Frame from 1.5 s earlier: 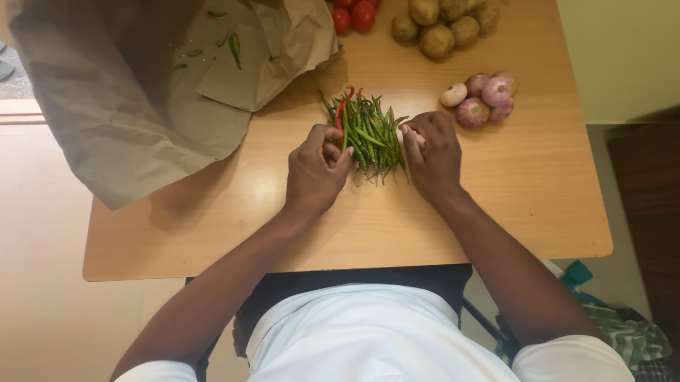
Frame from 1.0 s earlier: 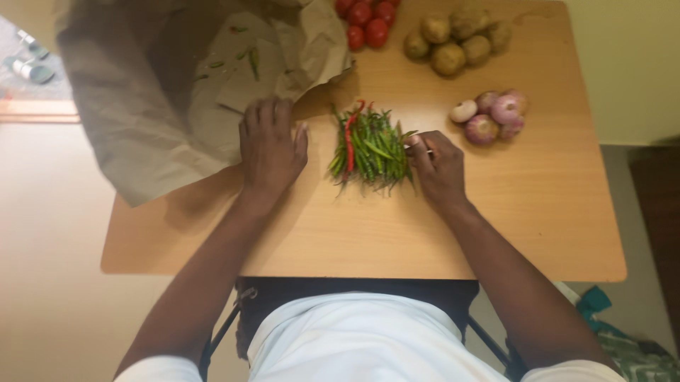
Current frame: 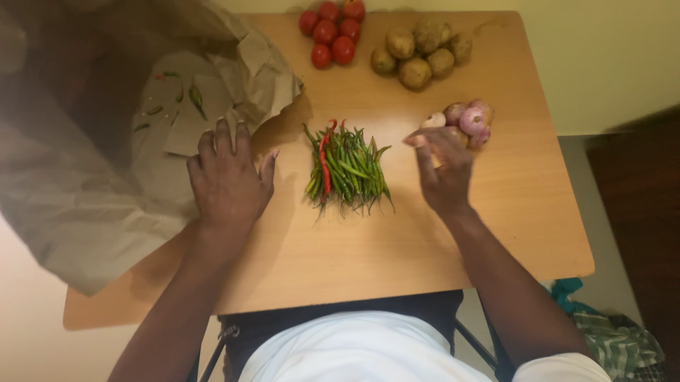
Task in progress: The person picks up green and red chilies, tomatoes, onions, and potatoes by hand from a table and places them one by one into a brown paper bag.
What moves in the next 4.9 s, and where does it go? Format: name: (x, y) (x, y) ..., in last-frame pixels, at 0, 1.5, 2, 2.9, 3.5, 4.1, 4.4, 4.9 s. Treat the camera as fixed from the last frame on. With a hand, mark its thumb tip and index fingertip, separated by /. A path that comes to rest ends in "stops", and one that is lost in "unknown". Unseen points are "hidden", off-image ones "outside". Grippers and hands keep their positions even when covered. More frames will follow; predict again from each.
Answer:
brown paper bag: (133, 122) (142, 139) stops
small dark-spotted potato: (384, 60) (381, 41) (301, 60) (163, 93) (164, 77) (165, 63) stops
round potato: (401, 44) (398, 53) (396, 72) (143, 80) (118, 75) (168, 80) (190, 82) (190, 82)
round potato: (414, 73) hidden hidden (393, 98) (365, 88) (157, 94) stops
round potato: (441, 63) hidden hidden (408, 68) (268, 94) (140, 118) stops
left hand: (272, 154)/(239, 121) (397, 72)/(405, 30) (389, 84)/(400, 52) (152, 95)/(127, 68) (139, 83)/(110, 75) (177, 146)/(137, 127) (196, 158)/(166, 140) (316, 102)/(297, 70)
right hand: (418, 137)/(409, 141) (397, 77)/(409, 36) (393, 88)/(400, 55) (379, 117)/(391, 71) (344, 114)/(353, 64) (144, 112)/(126, 57) (158, 68)/(165, 57) (446, 52)/(447, 15)

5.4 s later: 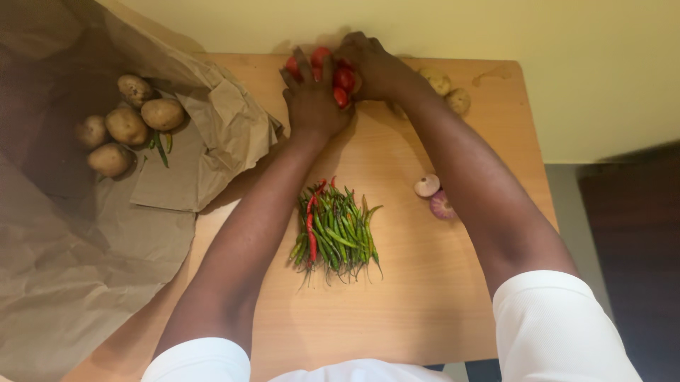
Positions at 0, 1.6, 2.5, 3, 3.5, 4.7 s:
red tomato: (344, 77) (74, 115) hidden hidden hidden hidden
small white onion: (427, 186) (427, 186) (427, 186) (427, 186) (457, 198) hidden
purple onion: (442, 206) (442, 206) (442, 206) (442, 206) hidden (59, 181)
purple onion: (447, 175) (447, 175) (447, 175) (447, 175) hidden (9, 183)
pink onion: (460, 190) (460, 190) (460, 190) (472, 200) (479, 194) (164, 200)
left hand: (352, 105)/(326, 53) (61, 138)/(36, 140) unknown
right hand: (351, 100)/(336, 58) (105, 115)/(107, 103) (452, 244)/(456, 183) (445, 218)/(464, 180) (465, 201)/(475, 179) (151, 184)/(132, 167)

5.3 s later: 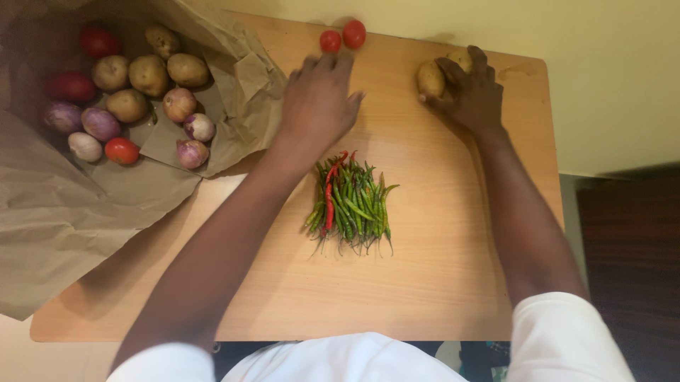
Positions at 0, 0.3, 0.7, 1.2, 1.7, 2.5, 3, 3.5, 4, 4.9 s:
brown paper bag: (112, 138) (112, 138) (112, 138) (112, 138) (112, 138) (100, 148) (101, 167) (101, 167) (116, 156) (125, 174)
bunch of green and red chilies: (350, 202) (350, 202) (350, 202) (350, 202) (350, 202) (350, 202) (350, 202) (327, 197) stops
oblong potato: (430, 80) (434, 87) (429, 91) (377, 71) (92, 80) (114, 125) stops
large blotchy potato: (458, 62) (462, 71) (452, 70) (345, 73) (105, 46) (76, 68) stops
small brown potato: hidden hidden hidden (382, 113) (312, 106) (201, 96) stops
red tomato: (354, 34) (359, 39) (364, 66) (127, 120) (126, 138) (143, 151) stops
left hand: (356, 97)/(340, 56) (377, 55)/(348, 26) (381, 72)/(355, 58) (150, 135)/(119, 119) (170, 166)/(132, 147) (195, 214)/(188, 212) (265, 232)/(256, 207) (301, 234)/(300, 206) outside outside
right hand: (423, 105)/(442, 63) (430, 113)/(444, 67) (419, 102)/(436, 73) (369, 95)/(352, 76) (98, 101)/(84, 53) (268, 60)/(263, 20) (332, 126)/(355, 105) (309, 241)/(321, 169) (319, 226)/(315, 175) (315, 221)/(305, 169)

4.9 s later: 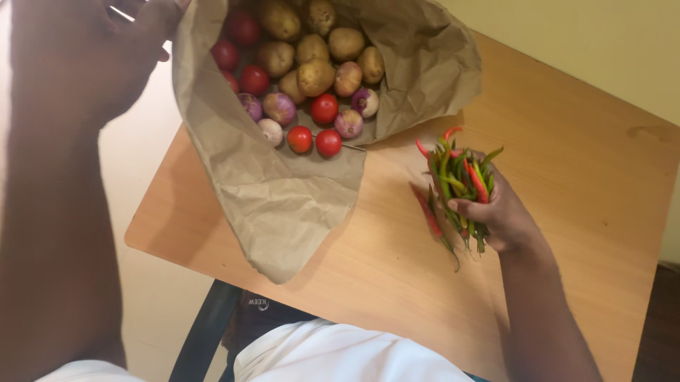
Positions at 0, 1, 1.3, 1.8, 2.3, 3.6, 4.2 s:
brown paper bag: (303, 111) (303, 96) (303, 96) (303, 96) (303, 96) (297, 103) (400, 87)
bunch of green and red chilies: (463, 188) (305, 71) (295, 81) stops
single red chili: (429, 215) (429, 215) (429, 215) (397, 200) hidden hidden hidden
single green chili: hidden (432, 202) (432, 202) (409, 208) hidden hidden hidden
left hand: (175, 0)/outside (181, 115)/(186, 115) (179, 119)/(183, 118) (182, 128)/(187, 129) (182, 129)/(187, 132) (222, 166)/(222, 142) (320, 155)/(304, 93)
right hand: (453, 208)/(450, 157) outside (370, 33)/(372, 15) (400, 216)/(407, 202) (319, 38)/(328, 19) (410, 148)/(414, 130) (524, 84)/(523, 84)

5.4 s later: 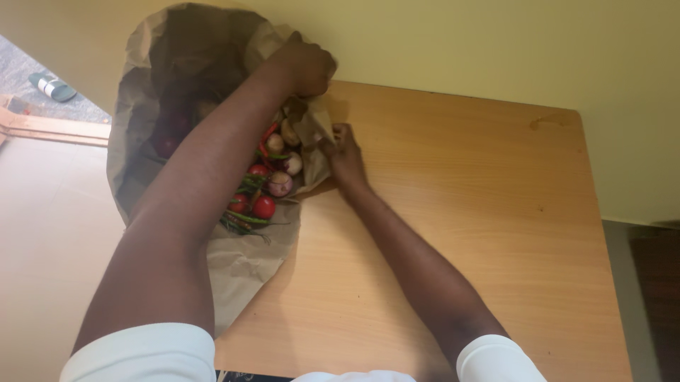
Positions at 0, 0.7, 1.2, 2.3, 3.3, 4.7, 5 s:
brown paper bag: (218, 159) (214, 183) (209, 179) (201, 167) stops
oblong potato: (229, 153) (229, 153) (229, 153) (220, 149) (360, 228) (357, 234) (361, 240)
left hand: (325, 81)/(323, 74) (295, 141)/(312, 109) (258, 311)/(267, 273) (281, 319)/(295, 286) (351, 256)/(364, 237) (353, 255)/(358, 234) (353, 253)/(363, 236)
right hand: (317, 137)/(324, 130) (318, 157)/(323, 139) (303, 164)/(298, 151) (224, 164)/(184, 148) (358, 270)/(360, 260) (359, 278)/(358, 247) (359, 273)/(356, 246)

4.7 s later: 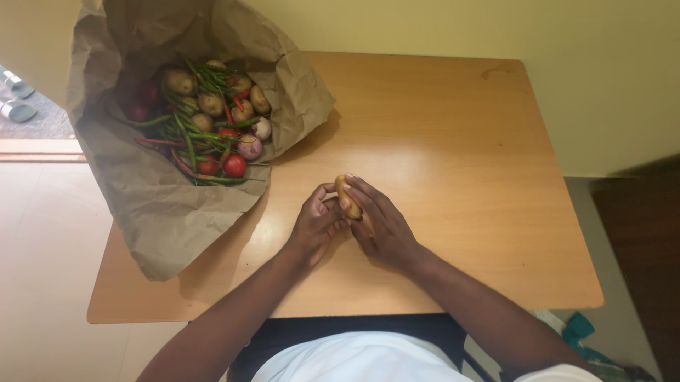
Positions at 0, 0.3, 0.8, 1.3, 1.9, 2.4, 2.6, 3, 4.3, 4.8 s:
oblong potato: (347, 197) (350, 194) (350, 217) (342, 206) (349, 227) (353, 230) (357, 219) (353, 229) (360, 236) (351, 218)
left hand: (345, 199)/(347, 187) (345, 198)/(353, 189) (347, 213)/(355, 196) (347, 218)/(342, 193) (338, 206)/(355, 208) (353, 232)/(361, 208) (354, 235)/(354, 201) (355, 239)/(354, 202) (351, 228)/(369, 207) (353, 226)/(353, 196)
right hand: (351, 221)/(348, 186) (352, 217)/(347, 188) (344, 224)/(337, 198) (341, 227)/(344, 186) (342, 238)/(341, 208) (345, 238)/(338, 210) (344, 232)/(348, 193) (344, 241)/(336, 206) (343, 234)/(341, 220) (346, 232)/(342, 192)

